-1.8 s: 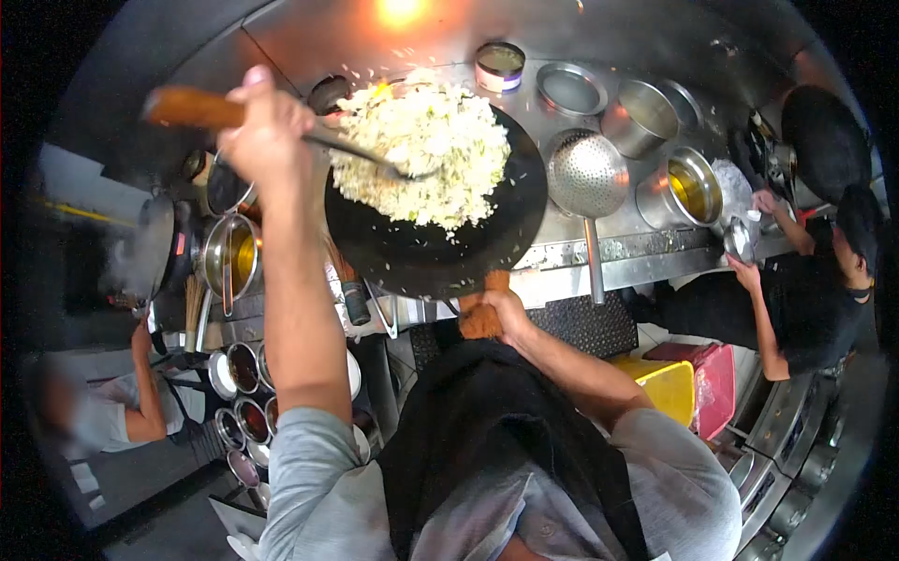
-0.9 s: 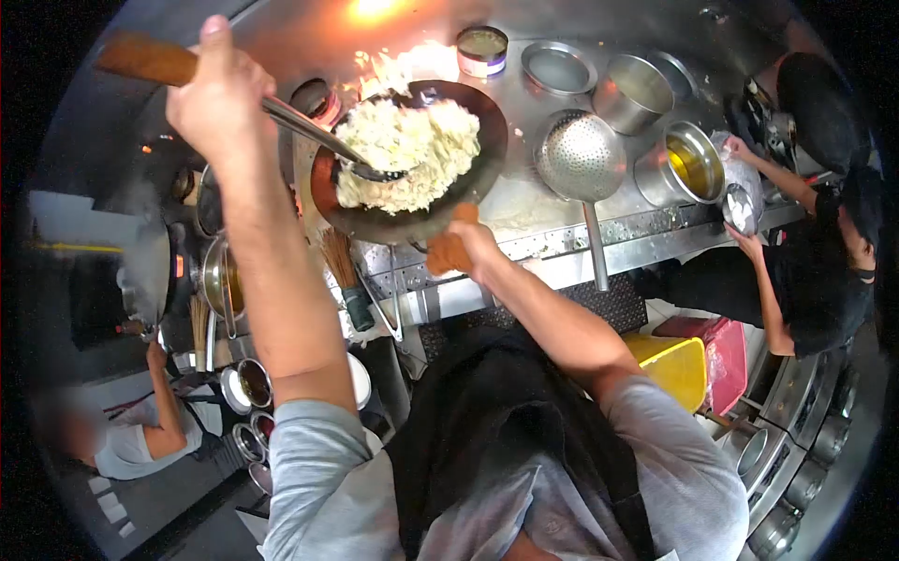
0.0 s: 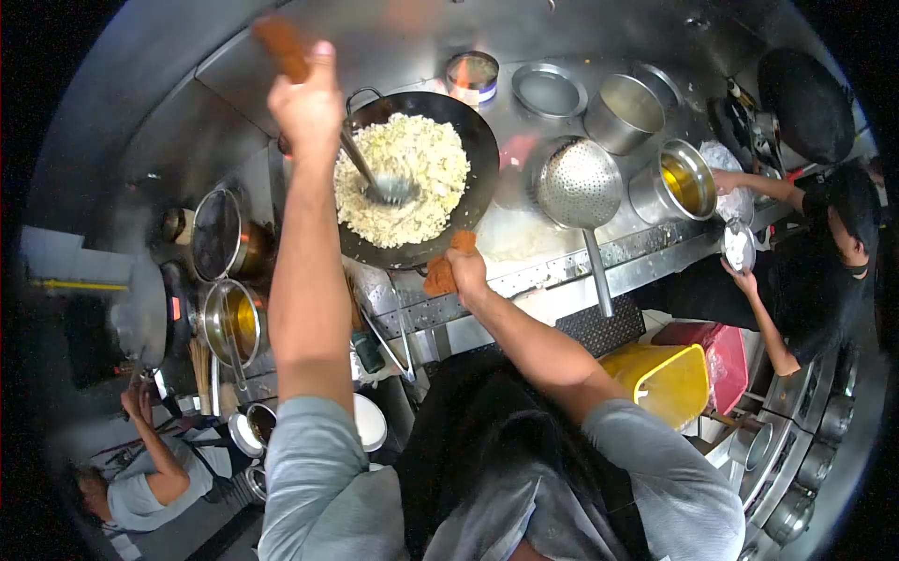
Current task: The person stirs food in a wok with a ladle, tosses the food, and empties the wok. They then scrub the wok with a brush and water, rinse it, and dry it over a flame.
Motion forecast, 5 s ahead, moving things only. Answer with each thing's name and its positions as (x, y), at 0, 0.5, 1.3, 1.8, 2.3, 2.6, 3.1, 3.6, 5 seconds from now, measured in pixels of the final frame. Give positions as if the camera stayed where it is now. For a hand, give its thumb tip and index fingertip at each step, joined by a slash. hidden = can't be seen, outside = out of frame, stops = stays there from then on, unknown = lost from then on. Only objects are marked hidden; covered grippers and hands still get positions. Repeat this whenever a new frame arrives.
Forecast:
black wok: (409, 180) (399, 181) (401, 196) (401, 196) (398, 186) (405, 183) (398, 188) (397, 196) (397, 182)
metal ladle with wooden handle: (346, 140) (378, 148) (352, 172) (351, 188) (303, 148) (333, 139) (378, 155) (311, 184) (353, 137)
orange cloth: (447, 268) (445, 268) (583, 362) (540, 336) (441, 272) (441, 272) (443, 272) (475, 290) (439, 275)
fried rice: (402, 180) (398, 180) (401, 196) (400, 192) (390, 184) (402, 185) (399, 187) (390, 195) (405, 183)
left hand: (325, 46)/(323, 77) (358, 106)/(363, 126) (326, 92)/(339, 125) (316, 133)/(324, 154) (264, 86)/(274, 111) (306, 75)/(313, 99) (356, 98)/(357, 123) (289, 98)/(302, 128) (318, 75)/(326, 93)
right hand: (446, 251)/(447, 244) (445, 254)/(445, 246) (585, 341)/(578, 344) (552, 311)/(541, 319) (435, 260)/(431, 258) (441, 258)/(442, 251) (442, 264)/(442, 257) (474, 268)/(471, 272) (439, 259)/(438, 256)

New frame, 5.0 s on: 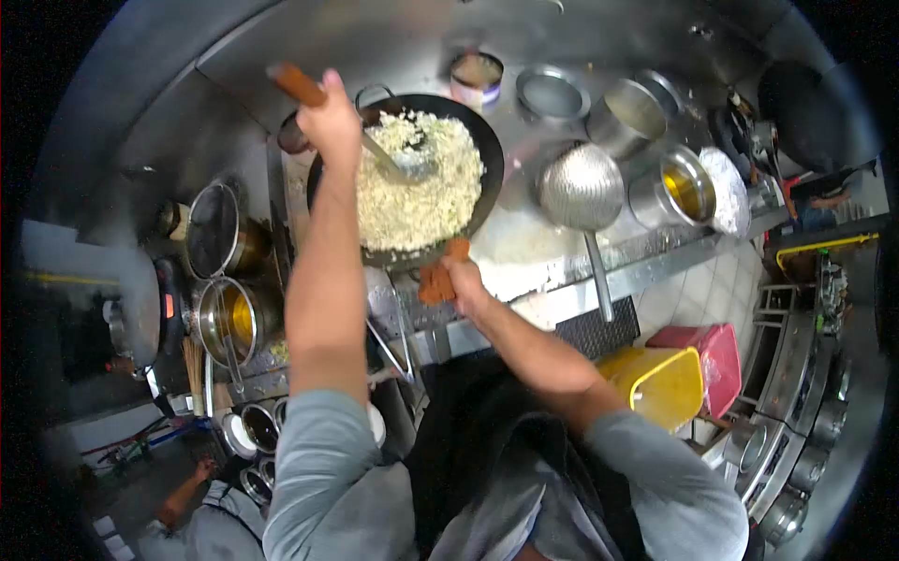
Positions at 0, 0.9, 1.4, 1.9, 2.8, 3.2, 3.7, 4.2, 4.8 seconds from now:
black wok: (406, 181) (439, 266) (437, 249) (439, 217) (419, 184) (406, 196) (406, 196) (406, 196) (411, 183)
metal ladle with wooden handle: (361, 133) (285, 184) (309, 244) (323, 162) (338, 138) (322, 156) (367, 187) (283, 203) (327, 141)
orange cloth: (441, 276) (494, 353) (481, 325) (463, 286) (455, 265) (484, 278) (586, 364) (569, 348) (445, 273)
fried rice: (413, 182) (420, 197) (425, 199) (421, 202) (409, 182) (402, 190) (411, 183) stops
left hand: (327, 68)/(335, 87) (201, 127)/(217, 166) (234, 189)/(261, 229) (251, 46)/(264, 93) (324, 52)/(321, 76) (277, 76)/(285, 110) (353, 135)/(348, 160) (247, 143)/(260, 166) (289, 59)/(303, 85)
right hand: (442, 260)/(440, 258) (491, 339)/(481, 319) (477, 313)/(466, 308) (455, 266)/(451, 267) (456, 246)/(457, 240) (485, 254)/(483, 257) (593, 345)/(586, 350) (576, 323)/(564, 329) (445, 257)/(442, 254)

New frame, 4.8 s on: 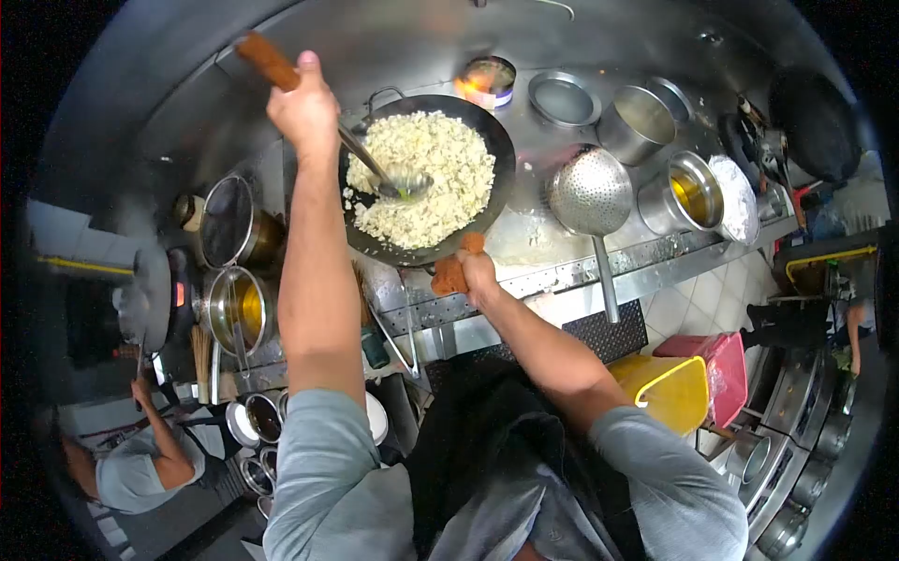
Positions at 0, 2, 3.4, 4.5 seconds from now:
black wok: (423, 180) (416, 180) (416, 180) (427, 219)
metal ladle with wooden handle: (343, 135) hidden (419, 276) (377, 316)
orange cloth: (454, 269) hidden (509, 340) (479, 319)

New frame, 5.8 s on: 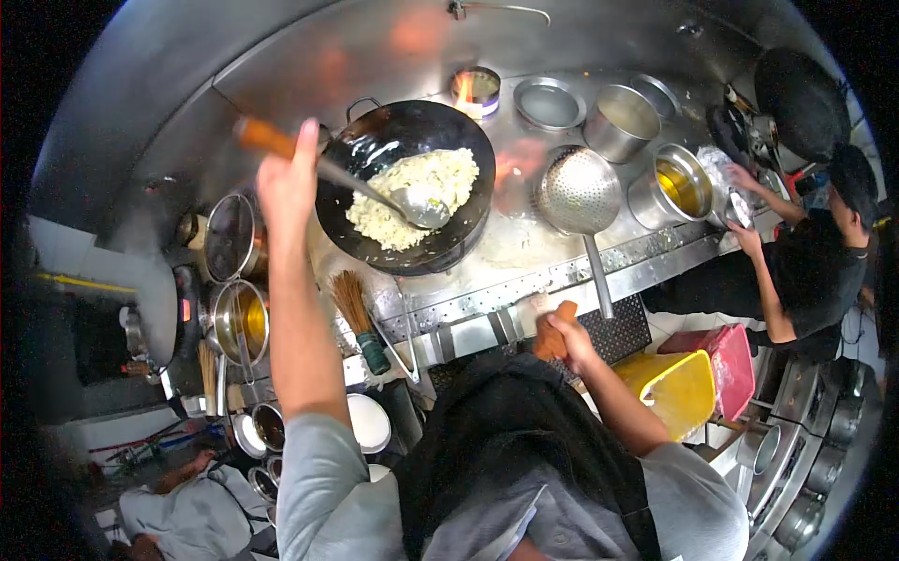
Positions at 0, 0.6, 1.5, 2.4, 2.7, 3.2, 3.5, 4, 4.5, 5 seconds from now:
black wok: (405, 185) (405, 185) (403, 184) (409, 182) (407, 186) (407, 186) (402, 188) (405, 212) (419, 233) (430, 213)
metal ladle with wooden handle: (346, 178) (408, 169) (350, 144) (372, 143) (377, 161) (360, 182) (310, 198) (301, 189) (300, 240) (368, 237)
orange cloth: (552, 334) (571, 339) (449, 270) (454, 269) (514, 313) (510, 312) (454, 266) (472, 297) (487, 323) (467, 293)
fried rice: (412, 196) (414, 192) (407, 190) (418, 189) (416, 190) (412, 191) (403, 188) (423, 211) (426, 215) (435, 224)
left hand: (310, 135)/(303, 154) (387, 111)/(388, 134) (322, 77)/(328, 98) (349, 91)/(353, 111) (348, 110)/(354, 129) (335, 126)/(338, 146) (253, 152)/(263, 168) (246, 134)/(253, 151) (238, 183)/(258, 214) (304, 194)/(322, 213)
right hand: (549, 315)/(546, 319) (573, 320)/(566, 326) (444, 248)/(440, 255) (453, 253)/(455, 252) (513, 291)/(510, 295) (518, 281)/(505, 298) (450, 242)/(449, 255) (461, 277)/(457, 267) (480, 308)/(477, 300) (467, 288)/(464, 285)

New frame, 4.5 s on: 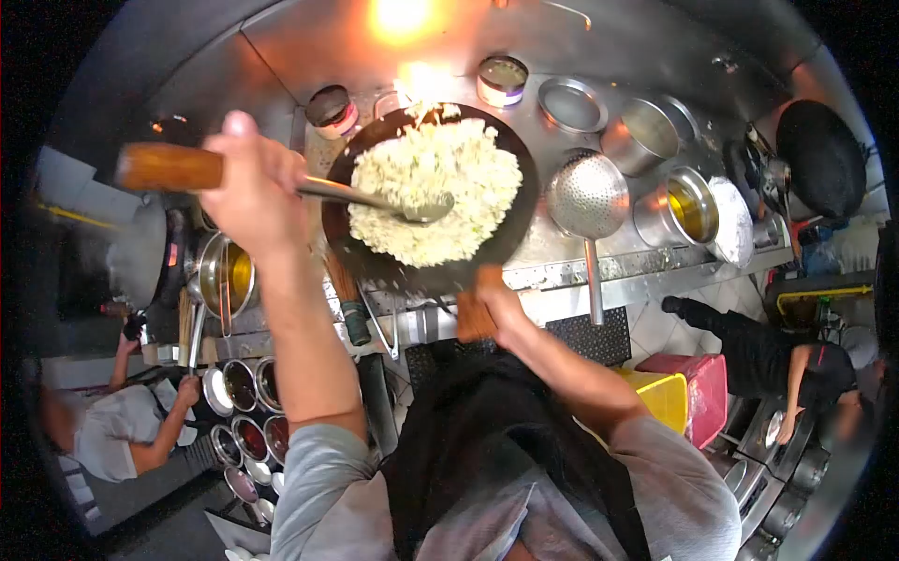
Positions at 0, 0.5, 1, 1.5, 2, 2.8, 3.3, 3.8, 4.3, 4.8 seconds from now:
black wok: (430, 201) (444, 183) (438, 164) (425, 152) stops
metal ladle with wooden handle: (306, 187) (380, 198) (379, 125) (367, 100) (391, 137) (370, 138) (403, 130) (381, 100) (409, 100) (353, 89)
orange cloth: (478, 309) (462, 275) (455, 250) (551, 339) (556, 357) (555, 349) (451, 249) stops
fried rice: (434, 189) (450, 201) (439, 176) (424, 145) (431, 154) (425, 159) (423, 157) (424, 153) (419, 149) (412, 157)
left hand: (256, 111)/(270, 149) (319, 141)/(334, 163) (353, 52)/(359, 89) (361, 37)/(362, 59) (375, 66)/(373, 81) (357, 79)/(357, 101) (381, 68)/(380, 88) (361, 35)/(369, 56) (387, 40)/(390, 61) (328, 25)/(332, 44)
right hand: (473, 292)/(471, 284) (464, 270)/(460, 266) (453, 234)/(453, 233) (564, 314)/(539, 320) (568, 335)/(551, 341) (564, 328)/(548, 337) (459, 229)/(449, 244) (452, 233)/(452, 229) stops

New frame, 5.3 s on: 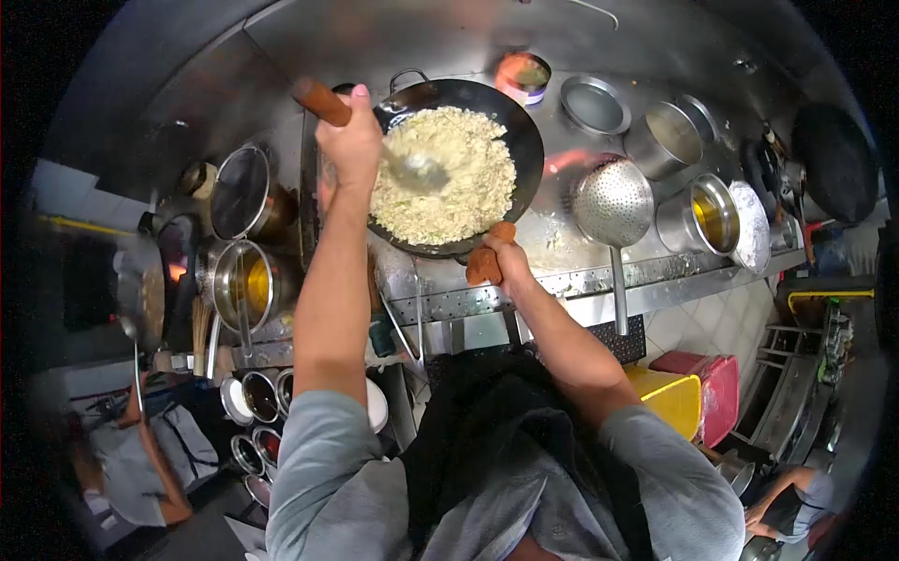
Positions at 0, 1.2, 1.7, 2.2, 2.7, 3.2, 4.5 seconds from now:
black wok: (449, 168) (480, 234) (506, 249) (502, 232) (486, 217) (470, 197) (461, 180)
metal ladle with wooden handle: (377, 144) (364, 158) (370, 195) (410, 280) (425, 265) (429, 291) (381, 269)
orange cloth: (486, 258) (511, 334) (533, 342) (517, 321) (491, 291) (489, 271) (483, 257)
fried rice: (441, 175) (464, 200) (479, 207) (488, 207) (482, 232) (456, 192) (452, 169)
left hand: (345, 82)/(348, 103) (296, 88)/(306, 113) (294, 128)/(317, 176) (322, 232)/(355, 268) (373, 236)/(393, 253) (430, 356)/(432, 330) (392, 321)/(374, 285)
right hand: (485, 237)/(486, 236) (508, 320)/(502, 309) (525, 327)/(516, 312) (515, 312)/(509, 303) (495, 286)/(488, 283) (488, 260)/(481, 255) (488, 237)/(476, 249)

